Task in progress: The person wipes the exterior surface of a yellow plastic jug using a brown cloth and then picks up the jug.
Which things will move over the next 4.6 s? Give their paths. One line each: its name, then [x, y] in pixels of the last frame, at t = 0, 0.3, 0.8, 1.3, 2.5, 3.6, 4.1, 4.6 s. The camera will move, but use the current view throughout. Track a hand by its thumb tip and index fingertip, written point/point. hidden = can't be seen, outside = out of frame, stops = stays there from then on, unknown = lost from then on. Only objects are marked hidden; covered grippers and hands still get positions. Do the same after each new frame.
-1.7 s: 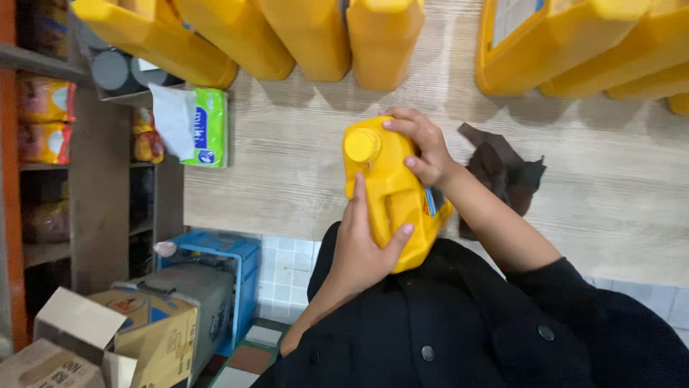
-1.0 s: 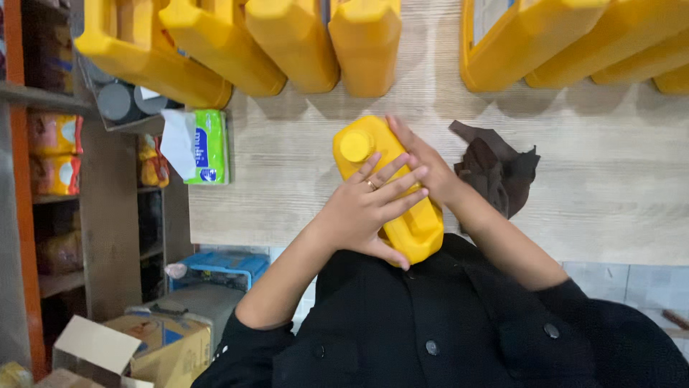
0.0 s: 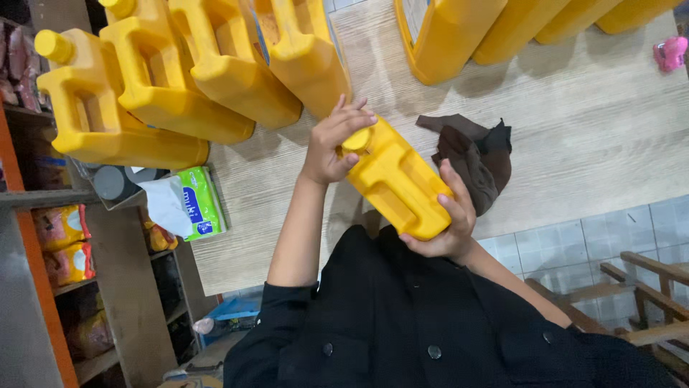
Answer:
yellow plastic jug: [395, 181] [391, 191] [379, 202] [359, 171] [370, 177] [365, 179] stops
brown cloth: [474, 160] [474, 160] [474, 160] [474, 160] [474, 160] [464, 165] [423, 136] [424, 139]
left hand: [355, 166]/[377, 122] [353, 206]/[340, 156] [371, 238]/[324, 201] [323, 146]/[308, 106] [334, 122]/[329, 120] [381, 213]/[348, 180] [389, 220]/[350, 185] [392, 235]/[355, 187]
right hand: [399, 241]/[440, 199] [418, 234]/[449, 204] [410, 217]/[405, 190] [382, 103]/[373, 97] [382, 115]/[372, 108] [442, 142]/[431, 133] [382, 149]/[374, 127] [390, 165]/[382, 141]

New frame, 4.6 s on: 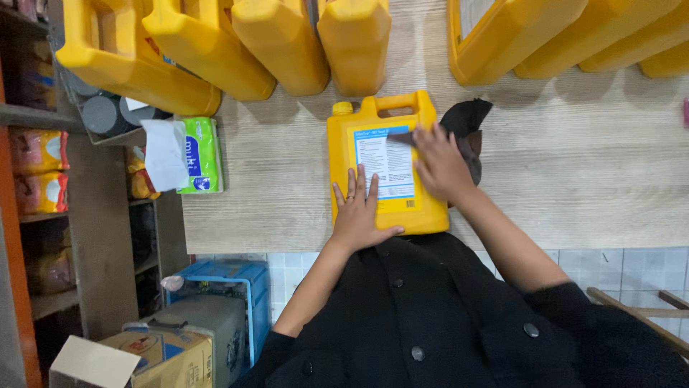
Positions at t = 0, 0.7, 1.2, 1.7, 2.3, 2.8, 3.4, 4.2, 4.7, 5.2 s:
brown cloth: [461, 140] [466, 159] [474, 138] [461, 142] [448, 127] [460, 125] [460, 119] [463, 121] [456, 99] [456, 103]
left hand: [404, 231]/[376, 174] [403, 228]/[378, 173] [402, 225]/[378, 173] [401, 221]/[377, 172] [400, 217]/[376, 172] [397, 215]/[375, 171] [395, 179]/[376, 135] [393, 138]/[369, 101] stops
right hand: [416, 159]/[413, 133] [424, 185]/[425, 153] [413, 148]/[405, 123] [374, 154]/[385, 114] [361, 134]/[360, 106] [395, 100]/[396, 97] [384, 108]/[379, 97] [400, 111]/[401, 109] [384, 107]/[382, 105] [385, 105]/[380, 98]

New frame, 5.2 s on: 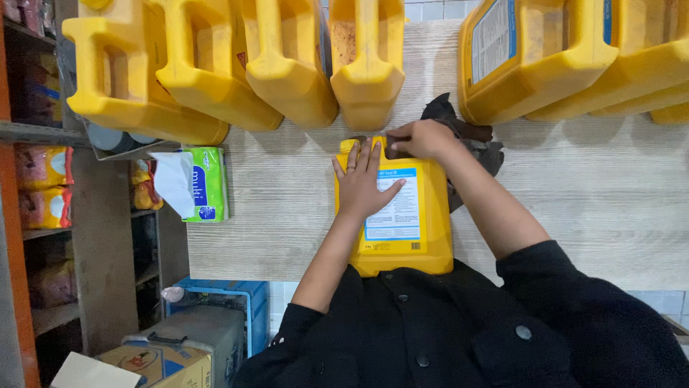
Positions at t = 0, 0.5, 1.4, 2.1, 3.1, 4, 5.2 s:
yellow plastic jug: [394, 207] [393, 207] [392, 211] [389, 217] [389, 223] stops
brown cloth: [467, 145] [468, 146] [450, 169] [425, 166] [405, 172] [411, 158] [400, 166]
left hand: [402, 180]/[379, 144] [401, 182]/[380, 146] [383, 223]/[350, 187] [379, 239]/[349, 203] [370, 257]/[336, 218] [367, 264]/[330, 223] [376, 268]/[318, 229]
right hand: [395, 144]/[390, 134] [399, 143]/[397, 134] [359, 204]/[364, 167] [351, 194]/[338, 170] [348, 219]/[337, 197] [332, 174]/[330, 150] [333, 212]/[329, 191]

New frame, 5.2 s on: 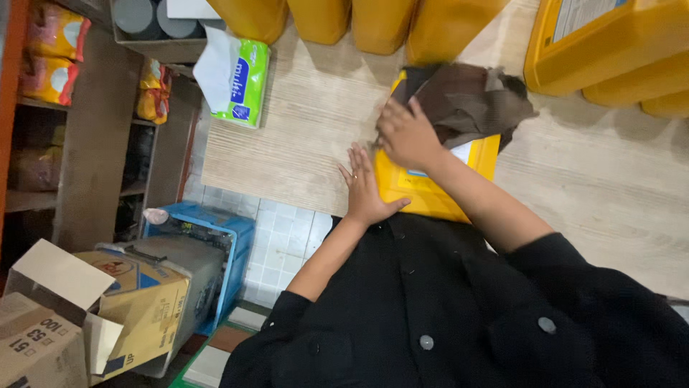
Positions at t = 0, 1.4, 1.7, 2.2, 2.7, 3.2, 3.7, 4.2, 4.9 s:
yellow plastic jug: [437, 156] [449, 159] [448, 155] [444, 149] [448, 149] stops
brown cloth: [461, 106] [456, 133] [467, 137] [488, 149] [532, 169] [522, 163] [513, 180] [512, 181] [484, 197]
left hand: [412, 202]/[362, 149] [397, 216]/[368, 153] [411, 219]/[388, 156] [420, 219]/[408, 158] [420, 218]/[407, 157] [420, 215]/[405, 157] [416, 215]/[400, 156] [409, 206]/[395, 151] [382, 200]/[372, 146]
right hand: [377, 140]/[377, 120] [375, 201]/[368, 184] [413, 216]/[404, 198] [468, 225]/[466, 227] [486, 207]/[492, 200] [493, 129]/[492, 106] [439, 209]/[433, 189] [462, 232]/[448, 227] [413, 221]/[403, 204]

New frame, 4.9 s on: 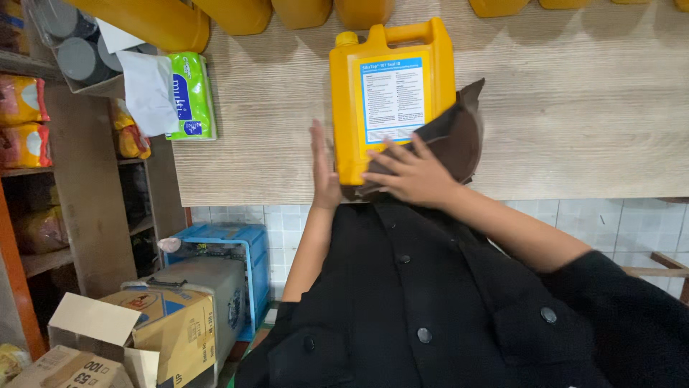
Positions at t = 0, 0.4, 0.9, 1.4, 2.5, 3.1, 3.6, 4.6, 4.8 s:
yellow plastic jug: [393, 106] [392, 103] [389, 101] [388, 102] [383, 102] [384, 102] [384, 101] [378, 96] [379, 96]
brown cloth: [444, 145] [451, 138] [425, 121] [425, 107] [415, 92] [421, 98] stops
left hand: [332, 179]/[315, 125] [362, 173]/[345, 121] [365, 157]/[340, 112] [374, 129]/[349, 91] [368, 117]/[341, 81] [359, 116]/[327, 84] [342, 113]/[320, 84] [309, 124]/[285, 90] [303, 123]/[280, 89]
right hand: [380, 189]/[365, 175] [406, 180]/[389, 163] [346, 115]/[338, 102] [365, 88]/[352, 72] [345, 74]/[338, 54] [348, 105]/[337, 87] [346, 111]/[332, 88] [348, 173]/[335, 164] [345, 162]/[339, 155]

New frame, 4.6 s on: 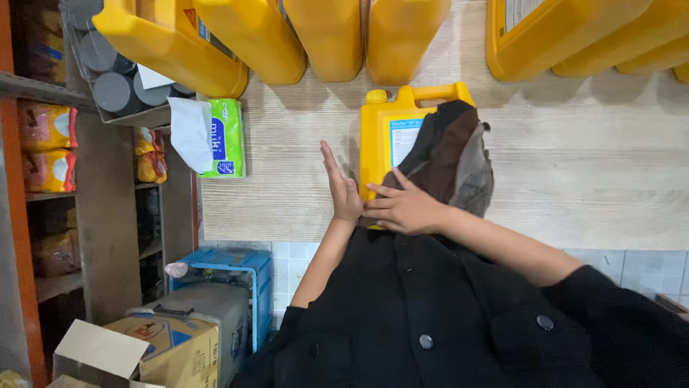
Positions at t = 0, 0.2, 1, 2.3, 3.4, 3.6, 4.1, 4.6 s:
yellow plastic jug: [411, 156] [413, 157] [411, 150] [424, 161] [427, 161] stops
brown cloth: [448, 164] [449, 160] [434, 152] [481, 161] [496, 160] [502, 158] [499, 161] [507, 148]
left hand: [347, 180]/[324, 145] [343, 179]/[319, 144] [342, 190]/[315, 157] [420, 185]/[403, 147] [417, 180]/[404, 147] [416, 180]/[404, 147] [420, 183]/[400, 146] [420, 184]/[400, 146]
right hand: [377, 222]/[364, 212] [375, 212]/[367, 204] [353, 221]/[340, 194] [435, 188]/[431, 160] [445, 197]/[447, 158] [430, 185]/[456, 144] [428, 209]/[451, 161] [439, 136]/[466, 99]

